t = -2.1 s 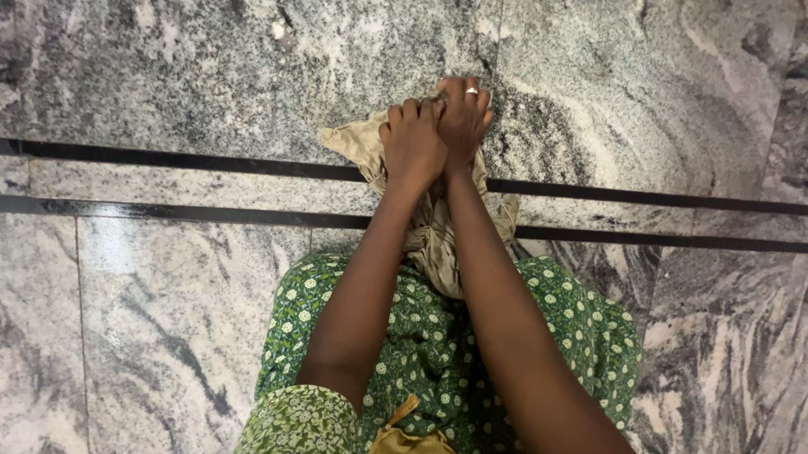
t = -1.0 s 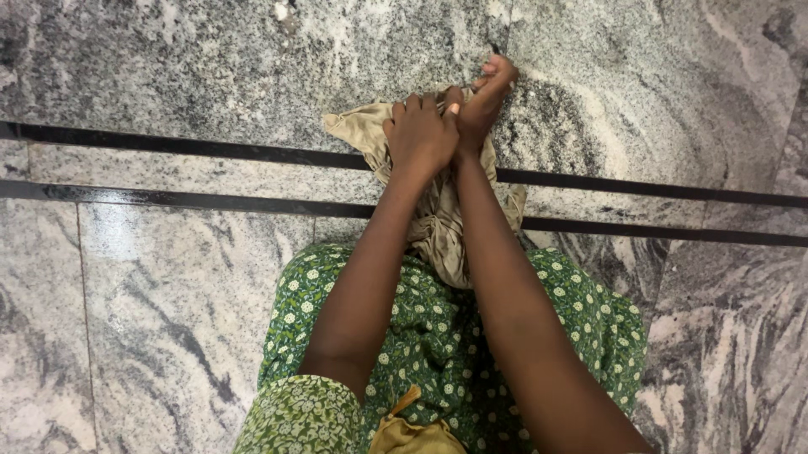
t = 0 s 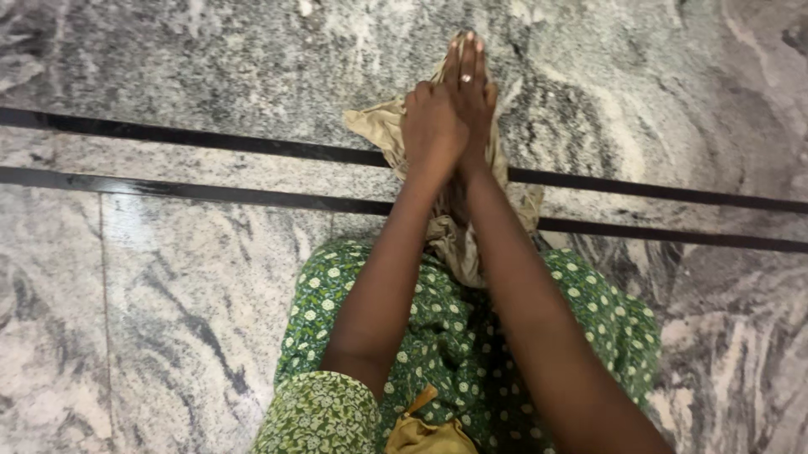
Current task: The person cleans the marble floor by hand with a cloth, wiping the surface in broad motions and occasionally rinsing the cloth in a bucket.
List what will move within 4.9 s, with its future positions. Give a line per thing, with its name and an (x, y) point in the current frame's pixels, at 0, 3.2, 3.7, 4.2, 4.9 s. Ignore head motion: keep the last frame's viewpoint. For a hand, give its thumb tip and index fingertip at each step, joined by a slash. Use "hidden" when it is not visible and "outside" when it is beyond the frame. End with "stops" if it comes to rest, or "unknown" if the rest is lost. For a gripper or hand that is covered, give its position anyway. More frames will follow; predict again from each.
beige cleaning cloth: (444, 158) hidden hidden (441, 33) (453, 117)
left hand: (450, 112)/(442, 92) (425, 63)/(414, 49) (283, 75)/(319, 17) (295, 71)/(336, 7) (296, 62)/(321, 4)

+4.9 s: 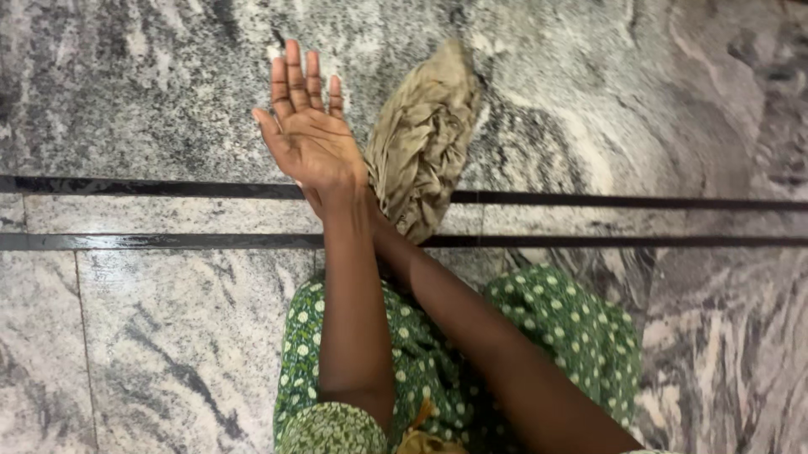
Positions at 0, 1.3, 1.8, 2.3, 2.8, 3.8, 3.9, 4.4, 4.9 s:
beige cleaning cloth: (419, 145) (462, 225) (460, 211) (467, 199) (492, 164) (483, 154) (482, 153) (491, 157) (489, 162)
left hand: (256, 114)/(277, 55) (456, 223)/(447, 192) (446, 218)/(446, 192) (450, 201)/(448, 172) (484, 164)/(465, 142) (470, 162)/(454, 132) (469, 163)/(452, 132) (471, 162)/(458, 129) (472, 165)/(459, 134)
right hand: (281, 140)/(297, 89) (413, 242)/(469, 217) (428, 236)/(463, 202) (447, 231)/(459, 193) (493, 192)/(484, 161) (479, 169)/(497, 129) (479, 169)/(497, 129) (493, 161)/(521, 127) (489, 164)/(514, 130)

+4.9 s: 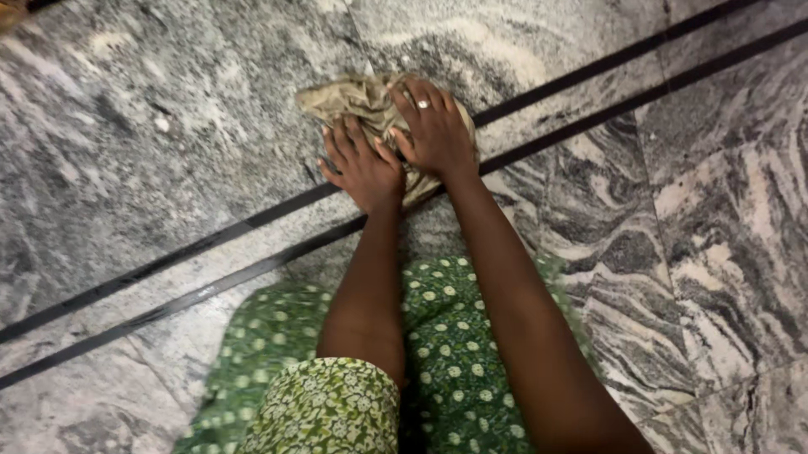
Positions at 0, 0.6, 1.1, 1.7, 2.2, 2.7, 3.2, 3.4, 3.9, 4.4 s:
beige cleaning cloth: (391, 129) (396, 134) (395, 134) (412, 166) (464, 234) (505, 299) (518, 287) (526, 275) (583, 282) (610, 423)
left hand: (377, 139)/(350, 116) (380, 140)/(355, 119) (382, 144)/(355, 120) (402, 169)/(398, 131) (465, 247)/(469, 226) (526, 259)/(504, 247) (561, 239)/(545, 239) (558, 253)/(558, 239) (525, 210)/(531, 216) (550, 214)/(562, 200)
right hand: (394, 129)/(396, 88) (394, 127)/(404, 92) (396, 135)/(410, 91) (407, 193)/(418, 159) (466, 295)/(480, 278) (561, 284)/(568, 272) (492, 325)/(462, 283) (510, 317)/(486, 282) (657, 329)/(673, 313) outside/(692, 439)

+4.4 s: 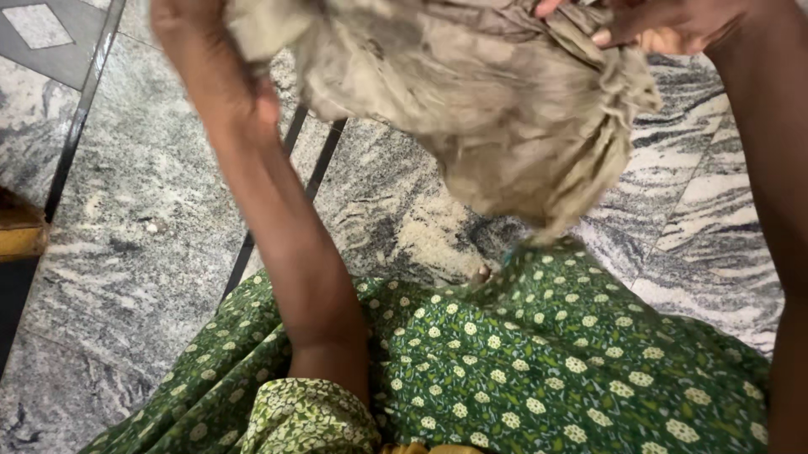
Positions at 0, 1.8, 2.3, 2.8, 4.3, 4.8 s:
beige cleaning cloth: (480, 95) (449, 31) (448, 32) (447, 32) (446, 89) (453, 52)
right hand: (598, 64)/(563, 49) outside unknown

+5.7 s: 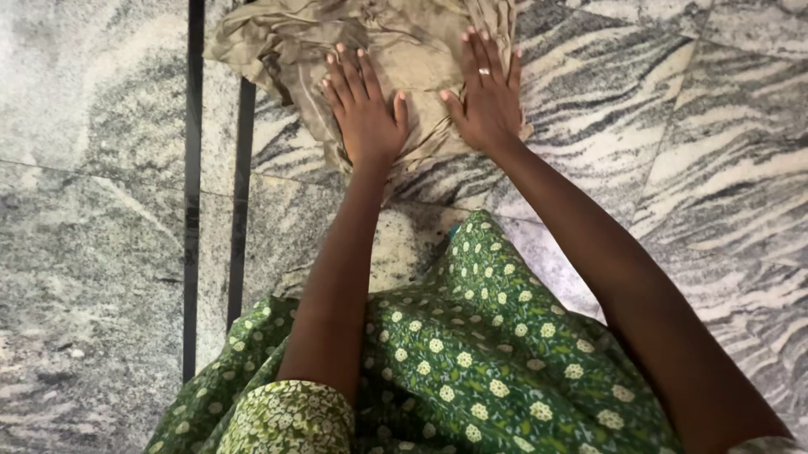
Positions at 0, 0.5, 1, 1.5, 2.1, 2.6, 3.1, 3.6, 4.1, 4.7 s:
beige cleaning cloth: (394, 69) (404, 101) (407, 101) (411, 88) (409, 80) (411, 64) (426, 86) (440, 156) (453, 192) (455, 172)
left hand: (399, 89)/(358, 50) (413, 146)/(373, 107) (417, 115)/(396, 77) (435, 59)/(433, 10) (436, 41)/(425, 18) (429, 9)/outside (442, 86)/(437, 45) (462, 177)/(451, 134) (489, 210)/(468, 167) (501, 167)/(484, 124)
right hand: (441, 91)/(463, 39) (464, 134)/(506, 91) (474, 116)/(524, 82) (457, 87)/(514, 55) (452, 74)/outside (462, 13)/outside (446, 87)/(481, 32) (470, 184)/(500, 142) (486, 212)/(524, 185) (503, 169)/(533, 138)

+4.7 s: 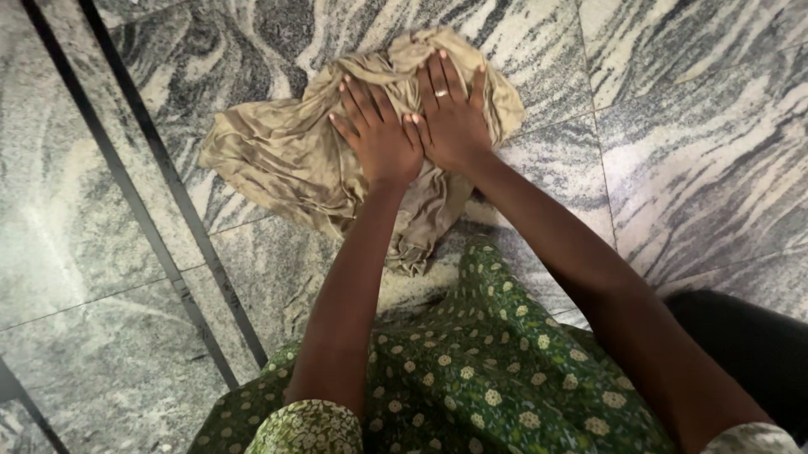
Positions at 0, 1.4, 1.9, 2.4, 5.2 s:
beige cleaning cloth: (369, 141) hidden (393, 80) (436, 138) (435, 63)

